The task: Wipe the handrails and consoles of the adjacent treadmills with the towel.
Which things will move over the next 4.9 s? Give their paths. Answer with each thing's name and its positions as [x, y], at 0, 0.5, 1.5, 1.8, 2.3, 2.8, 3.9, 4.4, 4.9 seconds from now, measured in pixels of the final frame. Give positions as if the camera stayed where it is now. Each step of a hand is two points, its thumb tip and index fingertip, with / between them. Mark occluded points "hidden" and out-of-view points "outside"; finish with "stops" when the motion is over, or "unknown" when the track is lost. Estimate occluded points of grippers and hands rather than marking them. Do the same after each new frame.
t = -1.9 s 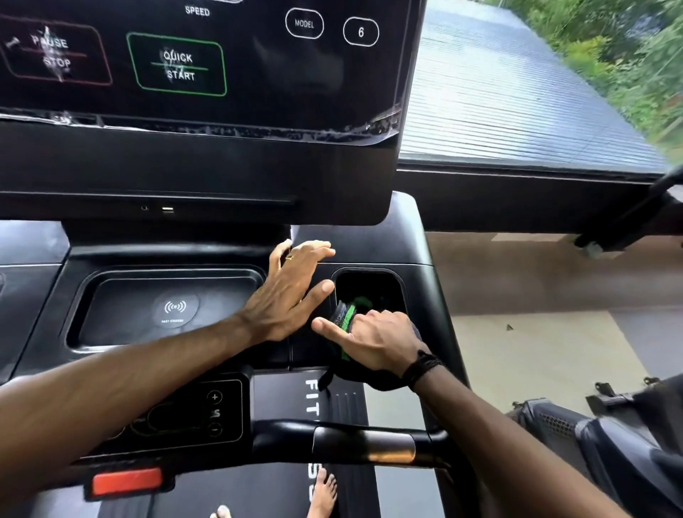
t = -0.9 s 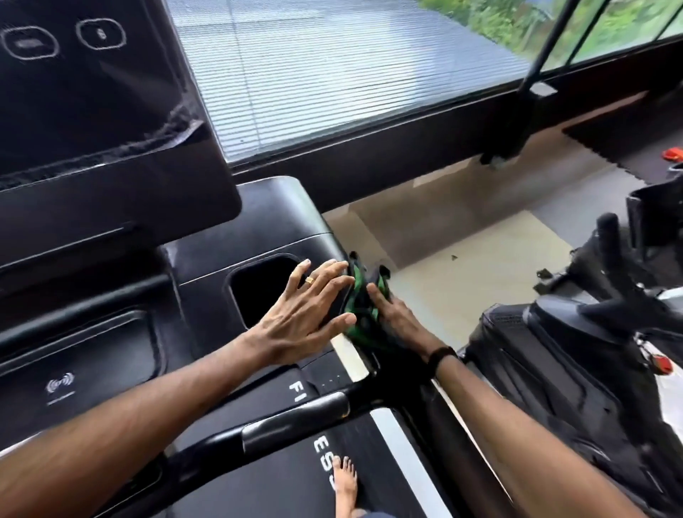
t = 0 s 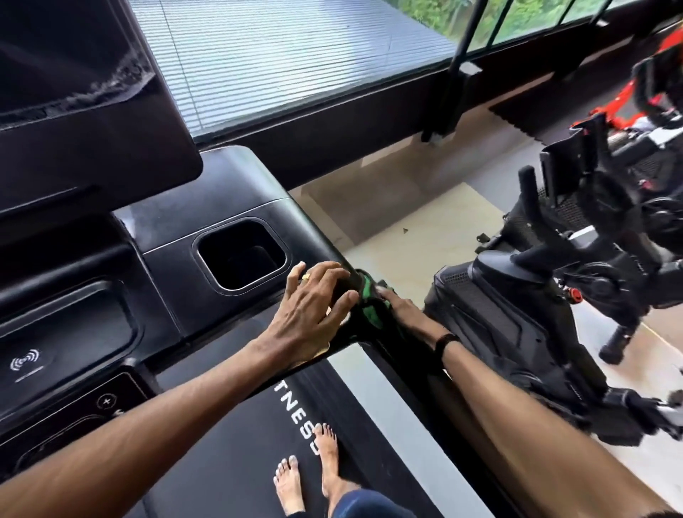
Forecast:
black towel with green trim: [374, 308] [362, 333] [252, 388] [240, 383] [238, 386] [149, 451] outside outside outside
left hand: [352, 291]/[349, 277] [311, 284]/[303, 285] [109, 360]/[120, 367] [154, 380]/[123, 367] [151, 411]/[94, 366] outside outside outside outside
right hand: [377, 296]/[374, 307] [333, 367]/[361, 299] [206, 428]/[204, 392] [202, 426]/[198, 392] [207, 421]/[193, 385] [87, 494]/[116, 367] outside outside outside

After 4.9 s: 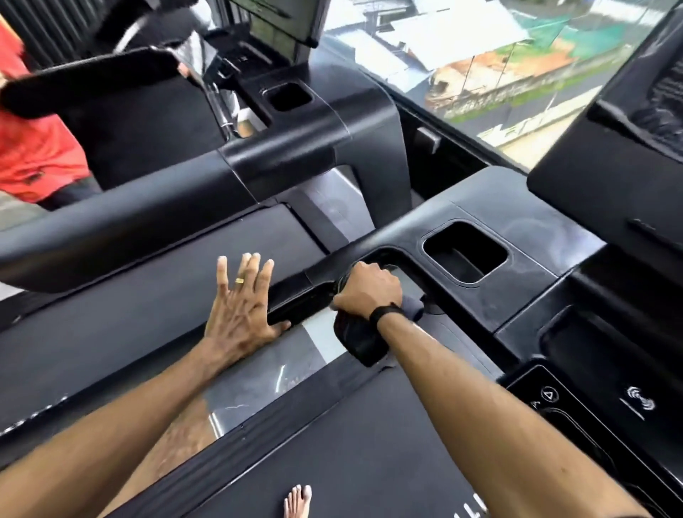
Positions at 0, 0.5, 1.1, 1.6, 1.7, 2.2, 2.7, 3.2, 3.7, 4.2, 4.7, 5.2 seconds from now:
black towel with green trim: [371, 320] [384, 316] [371, 312] [452, 414] [405, 434] outside outside outside [24, 462] [73, 455] [185, 394] [229, 346]
left hand: [289, 326]/[260, 268] [290, 325]/[268, 266] [289, 323]/[278, 265] [224, 317]/[246, 286] [188, 332]/[226, 305] outside/[54, 416] outside/[17, 442] outside [9, 414]/[68, 405] [102, 397]/[141, 367] [173, 349]/[184, 353] [220, 328]/[263, 311]
right hand: [340, 301]/[354, 284] [349, 295]/[350, 284] [325, 302]/[356, 290] [417, 399]/[428, 341] [383, 402]/[390, 352] outside/[61, 482] outside outside/[38, 438] [32, 453]/[94, 437] [95, 438]/[144, 412] [215, 368]/[231, 355] [230, 333]/[275, 321]

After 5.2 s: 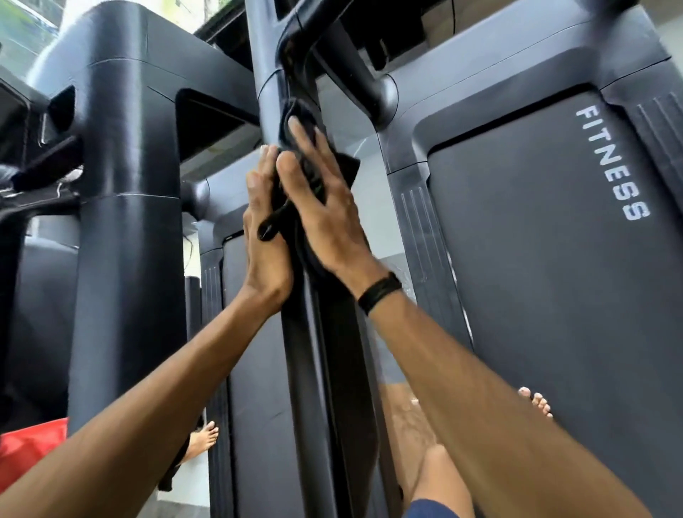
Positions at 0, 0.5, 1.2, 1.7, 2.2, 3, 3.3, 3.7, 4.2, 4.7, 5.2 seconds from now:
black towel with green trim: [309, 192] [346, 258] [315, 103] [318, 108] [288, 88] [553, 313] hidden hidden hidden hidden hidden
left hand: [271, 164]/[286, 153] [279, 106]/[280, 106] [264, 63]/[256, 41] [263, 62]/[260, 41] [201, 78]/[221, 90] [599, 89]/[472, 128] unknown
right hand: [286, 159]/[300, 118] [322, 208]/[332, 190] [288, 90]/[301, 63] [287, 71]/[298, 60] [233, 91]/[256, 38] [528, 259]/[488, 223] unknown

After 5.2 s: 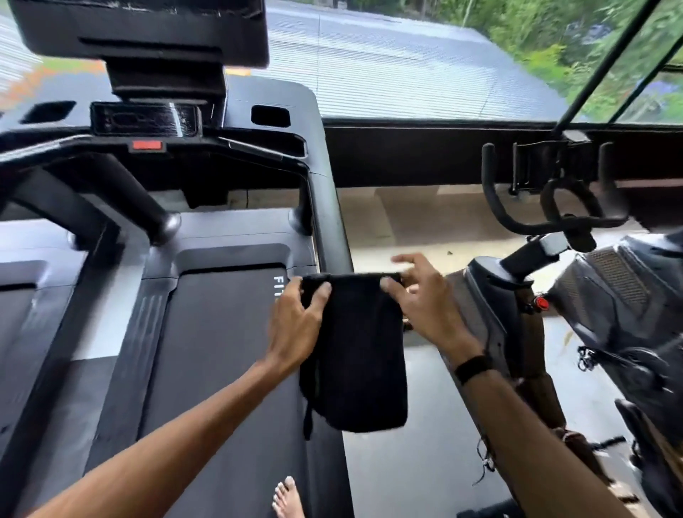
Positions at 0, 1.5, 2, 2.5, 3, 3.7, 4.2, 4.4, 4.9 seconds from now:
black towel with green trim: [354, 350] [356, 319] [361, 314] [332, 264] [357, 280] [344, 217] [327, 184] [333, 186] [326, 172]
left hand: [327, 282]/[324, 287] [321, 266]/[342, 269] [318, 260]/[326, 266] [310, 219]/[295, 225] [308, 199]/[295, 198] [308, 164]/[301, 159] [303, 140]/[301, 133] [309, 139]/[301, 129] [302, 137]/[287, 122]
right hand: [378, 285]/[387, 263] [335, 302]/[353, 277] [355, 282]/[349, 300] [312, 260]/[324, 233] [352, 250]/[343, 270] [336, 194]/[334, 214] [308, 167]/[324, 157] [327, 166]/[327, 186] [313, 151]/[324, 148]

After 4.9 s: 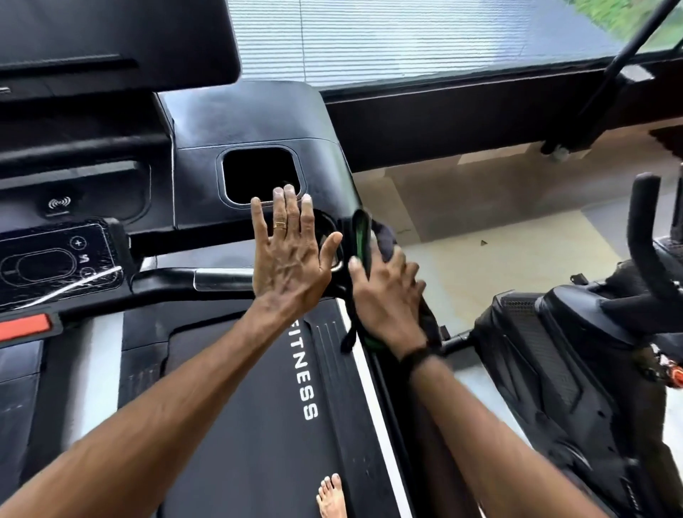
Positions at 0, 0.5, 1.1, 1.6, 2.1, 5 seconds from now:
black towel with green trim: [384, 283] [387, 297] [379, 272] [381, 247] [441, 418] outside
left hand: [335, 231]/[299, 194] [335, 230]/[302, 195] [328, 229]/[301, 197] [330, 232]/[306, 199] [427, 390]/[403, 330] outside
right hand: [356, 250]/[370, 228] [361, 273]/[378, 255] [377, 237]/[385, 255] [366, 224]/[367, 239] [414, 421]/[423, 364] outside

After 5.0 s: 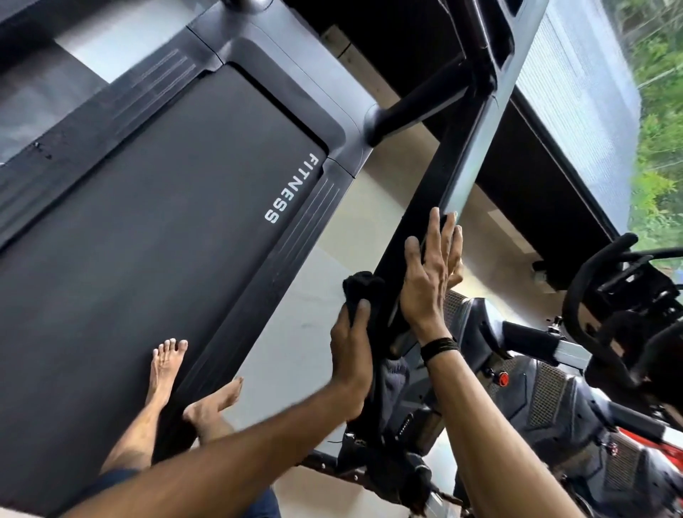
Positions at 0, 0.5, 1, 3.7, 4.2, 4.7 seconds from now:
black towel with green trim: [369, 326] [364, 312] [361, 300] [425, 171] [440, 146] [393, 237]

